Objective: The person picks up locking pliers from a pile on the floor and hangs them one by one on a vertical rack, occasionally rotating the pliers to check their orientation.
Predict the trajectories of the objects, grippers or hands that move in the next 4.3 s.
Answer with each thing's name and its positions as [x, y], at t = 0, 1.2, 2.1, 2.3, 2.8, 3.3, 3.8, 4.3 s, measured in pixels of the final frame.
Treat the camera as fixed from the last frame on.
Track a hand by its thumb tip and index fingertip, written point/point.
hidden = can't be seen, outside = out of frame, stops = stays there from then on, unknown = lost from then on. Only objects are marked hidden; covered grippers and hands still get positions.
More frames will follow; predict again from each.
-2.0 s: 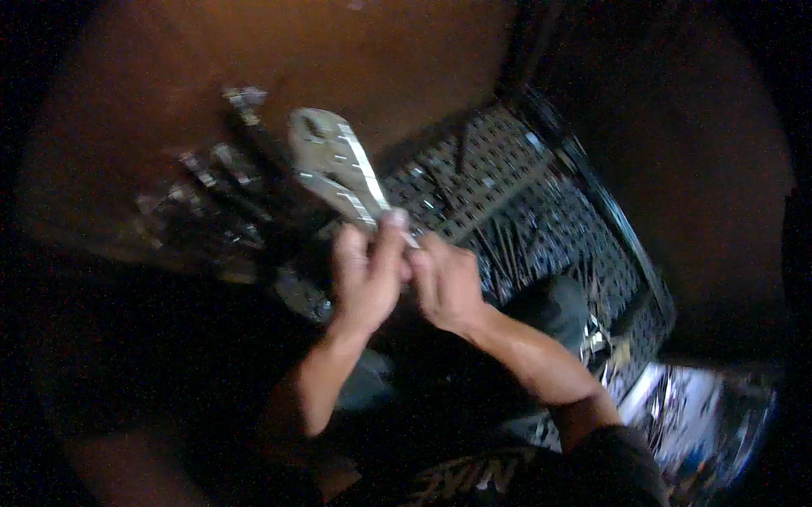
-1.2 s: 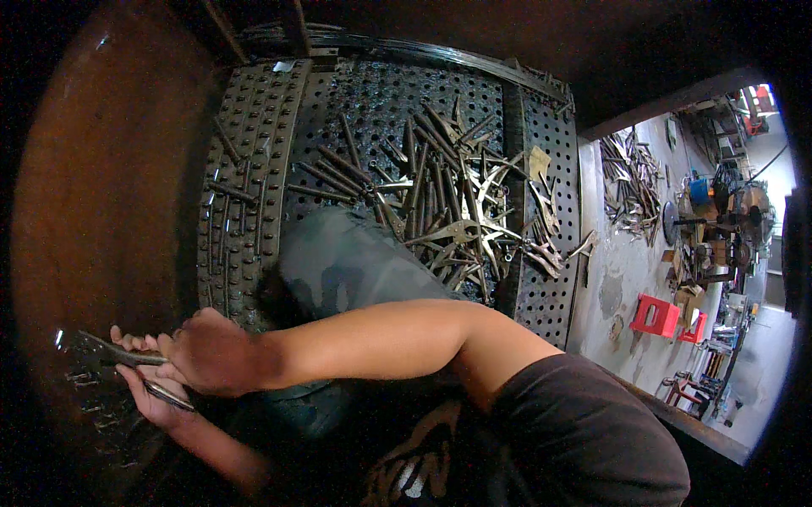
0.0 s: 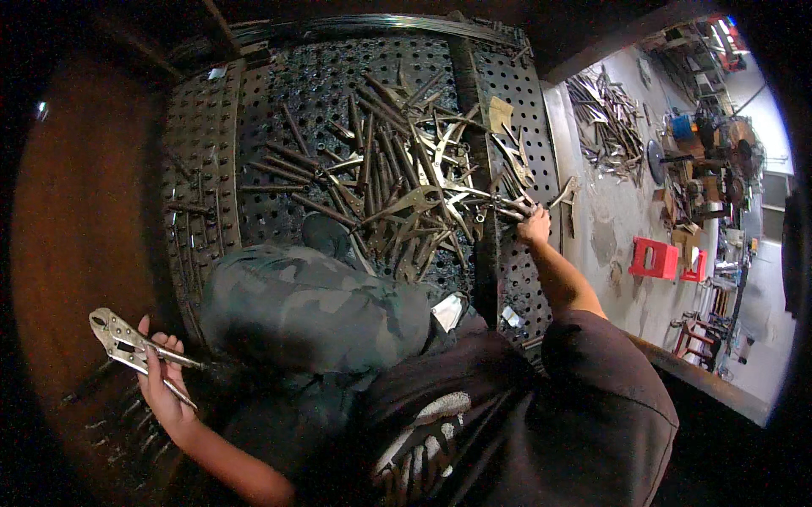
silver locking pliers: [131, 346] [135, 353] [135, 350] [136, 354] [140, 346] [143, 327] [152, 320] [168, 290]
dark steel locking pliers: [516, 205] [561, 161] hidden hidden hidden hidden hidden hidden
locking pliers with ring screw: hidden [518, 215] [518, 215] [518, 215] [505, 207] [452, 105] [125, 257] [141, 260]
left hand: [147, 345]/[143, 321] [149, 352]/[147, 325] [147, 351]/[146, 324] [148, 353]/[147, 331] [154, 347]/[153, 323] [161, 338]/[156, 301] [168, 330]/[159, 294] [194, 303]/[190, 298]
right hand: [520, 223]/[537, 205] [585, 150]/[592, 129] [386, 173]/[396, 143] [465, 185]/[473, 164] [519, 222]/[527, 207] [454, 150]/[445, 137] [177, 255]/[149, 239] [180, 215]/[132, 237]

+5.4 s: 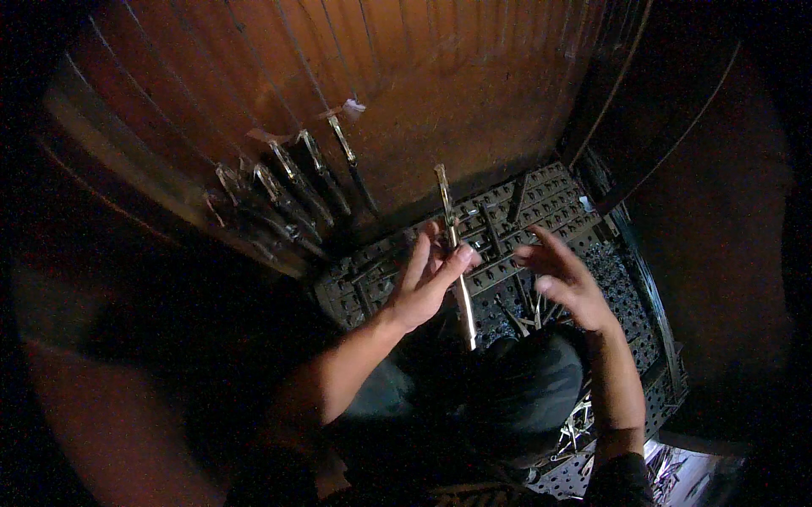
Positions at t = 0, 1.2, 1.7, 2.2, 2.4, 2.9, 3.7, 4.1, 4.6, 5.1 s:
silver locking pliers: [453, 234] [440, 217] [437, 218] [434, 218] [434, 217] [426, 220] [414, 214] [414, 218] [413, 220] [406, 222]
thin metal strip with taped end: hidden hidden hidden hidden [321, 69] [342, 69] [356, 99] [362, 108] [365, 115] [349, 128]
left hand: [466, 252]/[457, 236] [329, 146]/[323, 107] [333, 137]/[328, 105] [326, 138]/[332, 113] [338, 129]/[343, 102] [366, 110]/[363, 111] [381, 148]/[378, 147] [384, 150]/[382, 151] [385, 156]/[382, 155] [425, 255]/[400, 205]
right hand: [535, 284]/[536, 231] [427, 275]/[425, 232] [424, 281]/[420, 236] [418, 277]/[419, 236] [416, 277]/[419, 236] [413, 279]/[415, 238] [394, 255]/[401, 228] [394, 255]/[401, 236] [392, 251]/[402, 242] [397, 257]/[394, 230]

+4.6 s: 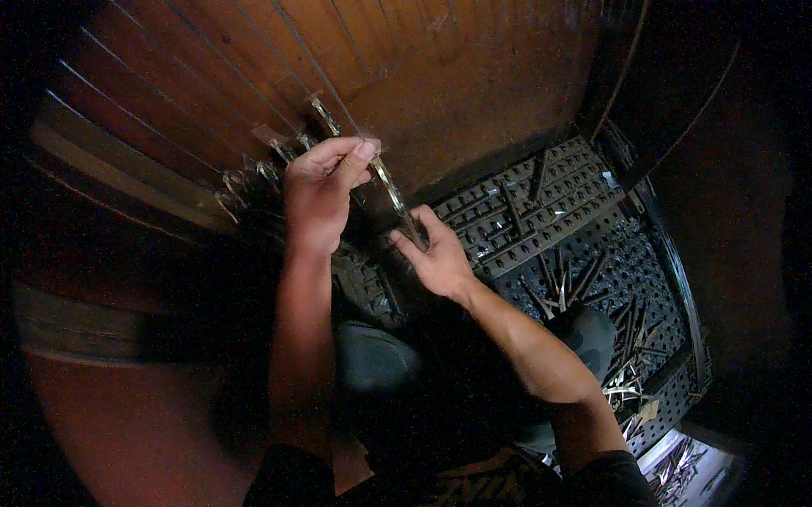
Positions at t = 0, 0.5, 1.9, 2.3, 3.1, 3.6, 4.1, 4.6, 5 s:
silver locking pliers: [398, 207] [390, 209] [356, 163] [369, 135] stops
silver curved-jaw locking pliers with ring screw: hidden hidden hidden hidden hidden [553, 296] [584, 286] [539, 263] [509, 254]
thin metal strip with taped end: [343, 108] [339, 120] [313, 87] hidden hidden hidden hidden hidden hidden
left hand: [366, 145]/[368, 143] [425, 240]/[399, 190] [389, 186]/[367, 171] [390, 175]/[372, 159] [404, 302]/[412, 271] [421, 306]/[422, 274] [438, 295]/[441, 265] [508, 304]/[508, 267] [497, 304]/[517, 289]
right hand: [394, 237]/[406, 227] [401, 242]/[397, 215] [547, 255]/[544, 232] [577, 340]/[572, 338] [555, 329]/[563, 322] [561, 320]/[570, 310] [584, 300]/[587, 297] [574, 278]/[571, 266] [540, 265]/[547, 206]

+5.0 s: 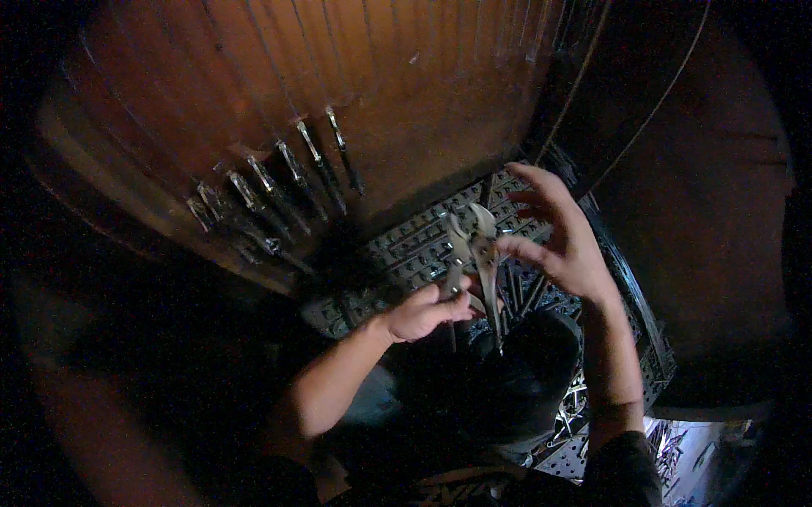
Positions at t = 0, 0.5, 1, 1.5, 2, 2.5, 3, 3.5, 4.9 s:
silver curved-jaw locking pliers with ring screw: [473, 253] [410, 222] [395, 223] [400, 221] [407, 204] [390, 210] [371, 209] [356, 216] [339, 207]
left hand: [467, 298]/[483, 286] [437, 257]/[446, 244] [419, 233]/[426, 265] [440, 253]/[444, 249] [435, 252]/[445, 259] [408, 234]/[438, 233] [397, 232]/[426, 237] [395, 231]/[408, 262] [363, 214]/[389, 200]
right hand: [507, 248]/[508, 198] [465, 288]/[463, 307] [430, 303]/[427, 284] [461, 287]/[469, 285] [472, 284]/[475, 278] [467, 279]/[455, 308] [447, 288]/[438, 304] [423, 308]/[440, 303] [619, 340]/[610, 329]

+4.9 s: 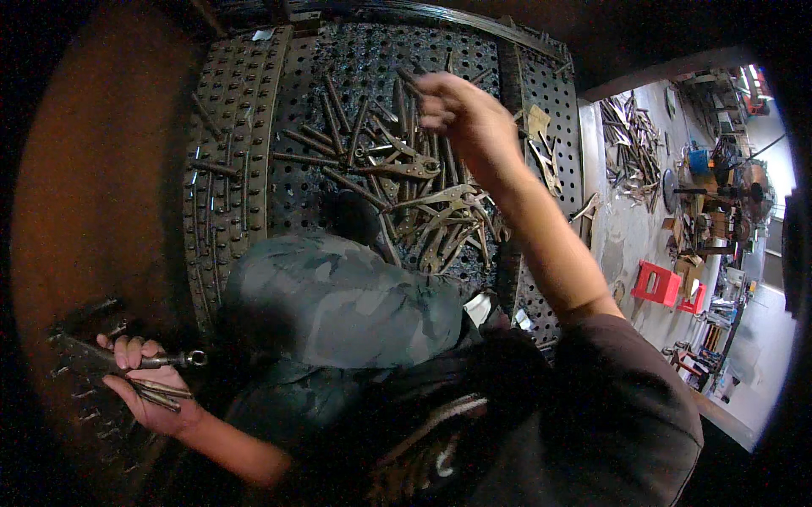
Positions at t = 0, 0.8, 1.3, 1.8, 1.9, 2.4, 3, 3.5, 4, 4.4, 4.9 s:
silver curved-jaw locking pliers with ring screw: [112, 363] [116, 336] [119, 327] [120, 327] [119, 330] [120, 326] [121, 323] [161, 288] [174, 286] [172, 289] [198, 284]
steel curved-jaw locking pliers: [400, 162] [386, 158] [382, 181] [380, 174] [380, 174] [380, 174] hidden hidden hidden hidden hidden
open steel locking pliers: [444, 200] hidden hidden [444, 195] [441, 198] [435, 210] [438, 185] [310, 122] [224, 173] [231, 169] [229, 181]
left hand: [108, 373]/[102, 331] [129, 334]/[130, 299] [137, 331]/[139, 298] [137, 329]/[139, 296] [138, 332]/[139, 298] [137, 327]/[139, 295] [145, 328]/[148, 294] [186, 322]/[184, 275] [198, 322]/[193, 279] [193, 323]/[190, 282] [219, 310]/[212, 274]
right hand: [447, 95]/[422, 93] [411, 156]/[405, 139] [413, 194]/[412, 159] [454, 166]/[455, 152] [463, 189]/[460, 170] [450, 212]/[442, 204] [438, 209]/[455, 195] [310, 156]/[299, 109] [233, 209]/[204, 167] [247, 195]/[215, 175] [267, 179]/[223, 176]

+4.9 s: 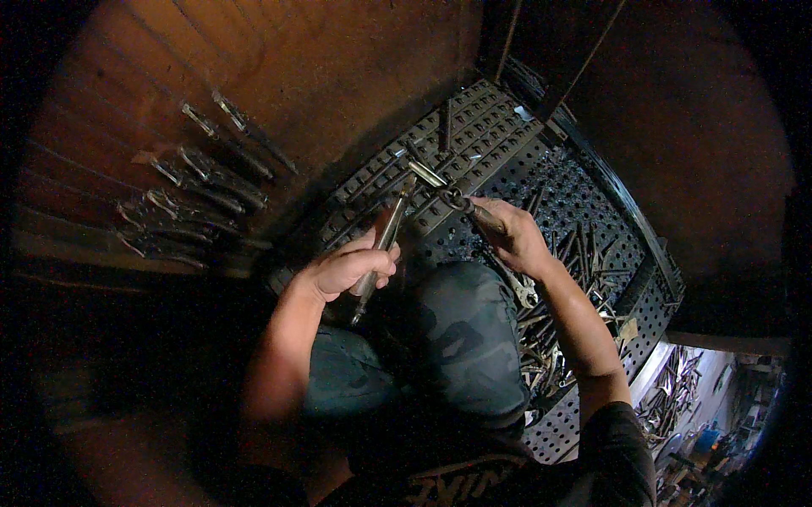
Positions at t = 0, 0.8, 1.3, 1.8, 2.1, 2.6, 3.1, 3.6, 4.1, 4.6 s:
silver curved-jaw locking pliers with ring screw: [387, 237] [349, 200] [347, 194] [328, 136] [341, 151] [348, 143] [347, 144] [341, 147] stops
open steel locking pliers: [467, 205] [516, 253] hidden hidden hidden hidden hidden hidden hidden hidden
left hand: [389, 269]/[399, 242] [323, 232]/[358, 201] [377, 209]/[367, 182] [332, 130]/[322, 119] [263, 108]/[266, 93] [265, 102]/[247, 97] [256, 86]/[245, 85] [246, 76]/[250, 76] [250, 84]/[252, 83] [246, 77]/[252, 78]
right hand: [488, 230]/[472, 200] [530, 272]/[525, 247] [506, 236]/[508, 202] [348, 213]/[341, 154] [359, 218]/[345, 161] [362, 211]/[347, 165] [362, 209]/[346, 159] [361, 210]/[344, 159] [358, 212]/[346, 162] [358, 215]/[342, 165]

